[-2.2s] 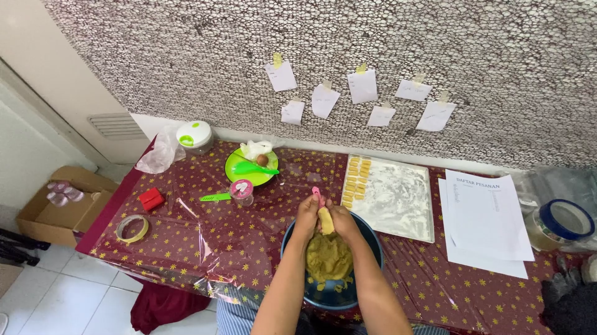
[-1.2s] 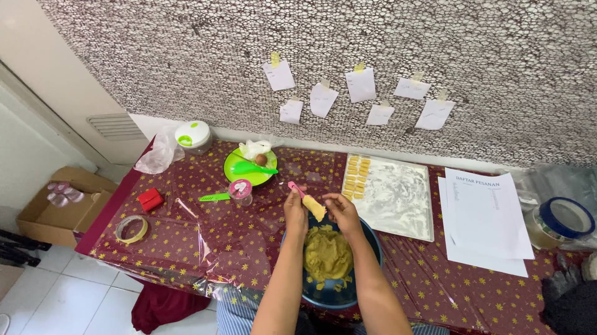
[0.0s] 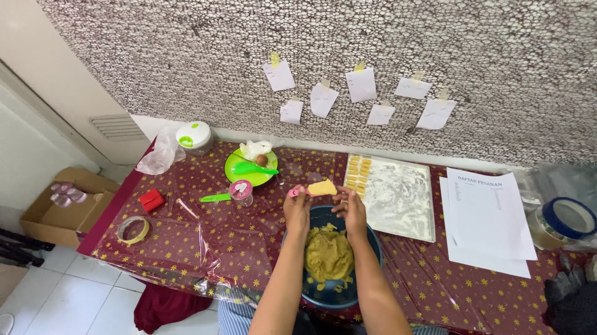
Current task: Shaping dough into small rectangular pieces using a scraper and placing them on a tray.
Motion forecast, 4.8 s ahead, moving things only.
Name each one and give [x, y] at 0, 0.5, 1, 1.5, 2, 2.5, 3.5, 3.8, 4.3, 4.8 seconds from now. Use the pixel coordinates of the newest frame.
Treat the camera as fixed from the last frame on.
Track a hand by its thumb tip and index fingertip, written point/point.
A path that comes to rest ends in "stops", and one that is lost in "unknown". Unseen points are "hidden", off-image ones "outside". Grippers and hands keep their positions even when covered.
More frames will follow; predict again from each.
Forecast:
pink plastic scraper mold filled with yellow dough: [316, 190] [333, 214] [335, 217] [328, 217] [328, 219] [326, 219] [331, 223] stops
left hand: [302, 187]/[300, 184] [320, 225]/[323, 214] [327, 234]/[333, 246] [320, 233]/[328, 240] [323, 236]/[329, 245] [319, 235]/[329, 241] [324, 239]/[332, 247] stops
right hand: [354, 189]/[339, 187] [353, 205]/[339, 204] [328, 219]/[329, 227] [322, 222]/[323, 228] [324, 221]/[324, 228] [327, 219]/[327, 229] [324, 222]/[328, 231] [322, 221]/[326, 231] [330, 217]/[331, 227] [324, 222]/[326, 229]

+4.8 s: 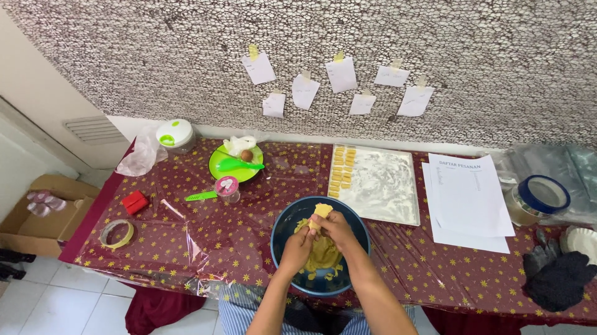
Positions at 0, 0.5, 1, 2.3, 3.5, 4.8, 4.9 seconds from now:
right hand: [311, 214]/[313, 221] [310, 215]/[311, 222] [317, 210]/[321, 221] [309, 214]/[310, 221] [313, 207]/[318, 221] stops

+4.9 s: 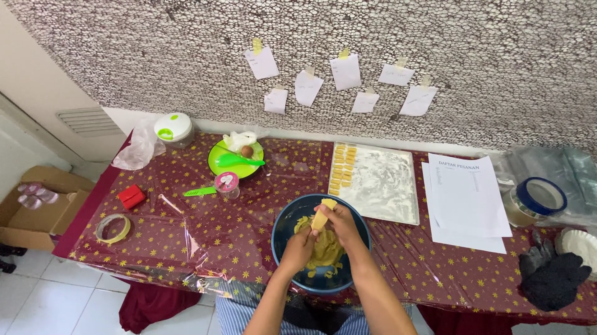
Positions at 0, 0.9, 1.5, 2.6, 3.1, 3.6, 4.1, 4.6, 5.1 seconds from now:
right hand: [318, 202]/[317, 210] [320, 203]/[310, 208] [331, 197]/[311, 209] [325, 202]/[314, 214] [329, 200]/[318, 215] [329, 200]/[318, 216] [328, 202]/[324, 218] [315, 209]/[314, 206] [324, 199]/[326, 217]

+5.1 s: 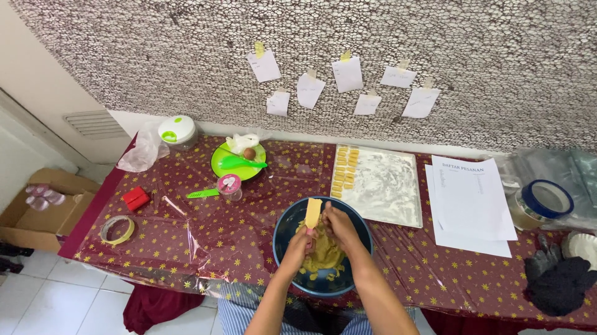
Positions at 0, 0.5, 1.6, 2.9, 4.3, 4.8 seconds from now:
left hand: [312, 229]/[314, 238] [307, 233]/[316, 237] [314, 233]/[320, 234] [314, 235]/[319, 236] [314, 237]/[308, 220] [315, 235]/[313, 225]
right hand: [326, 202]/[328, 219] [322, 210]/[314, 213] [310, 224]/[311, 226] [309, 226]/[304, 226] [310, 228]/[300, 222] [309, 224]/[299, 219]

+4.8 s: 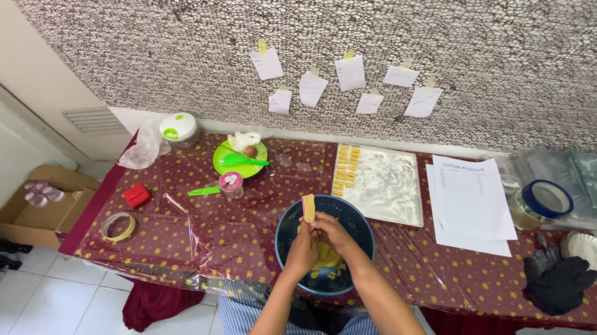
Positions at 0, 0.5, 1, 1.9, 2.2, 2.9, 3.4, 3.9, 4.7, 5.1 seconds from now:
pink plastic scraper mold filled with yellow dough: [309, 210] [309, 211] [312, 211] [312, 211] [314, 211] [303, 207] [295, 206] [292, 206] [310, 210] [316, 213]
left hand: [316, 233]/[314, 224] [316, 233]/[314, 224] [317, 234]/[318, 224] [317, 235]/[317, 232] [317, 234]/[316, 234] [310, 229]/[312, 227] [304, 227]/[306, 222] [301, 225]/[303, 228] [306, 222]/[314, 227] [311, 224]/[320, 231]
right hand: [311, 222]/[301, 218] [316, 224]/[301, 219] [314, 222]/[303, 221] [313, 224]/[301, 222] [315, 227]/[302, 220] [313, 215]/[309, 214] [312, 220]/[310, 215] [314, 225]/[308, 227] [327, 202]/[319, 206] [327, 202]/[331, 216]

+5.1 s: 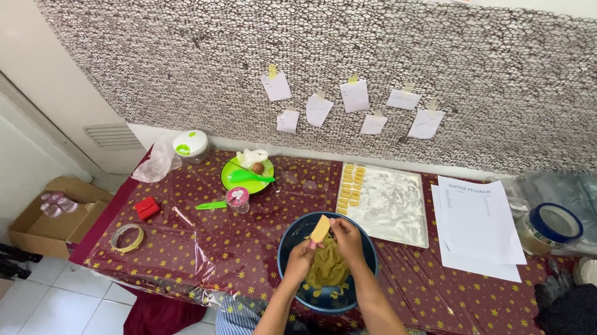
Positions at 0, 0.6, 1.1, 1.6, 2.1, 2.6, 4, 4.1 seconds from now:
right hand: [331, 220]/[335, 234] [340, 217]/[334, 234] [342, 216]/[330, 230] [332, 220]/[333, 232] [336, 218]/[335, 231] [333, 236]/[321, 224] [318, 231]/[335, 204] [318, 232]/[335, 204]

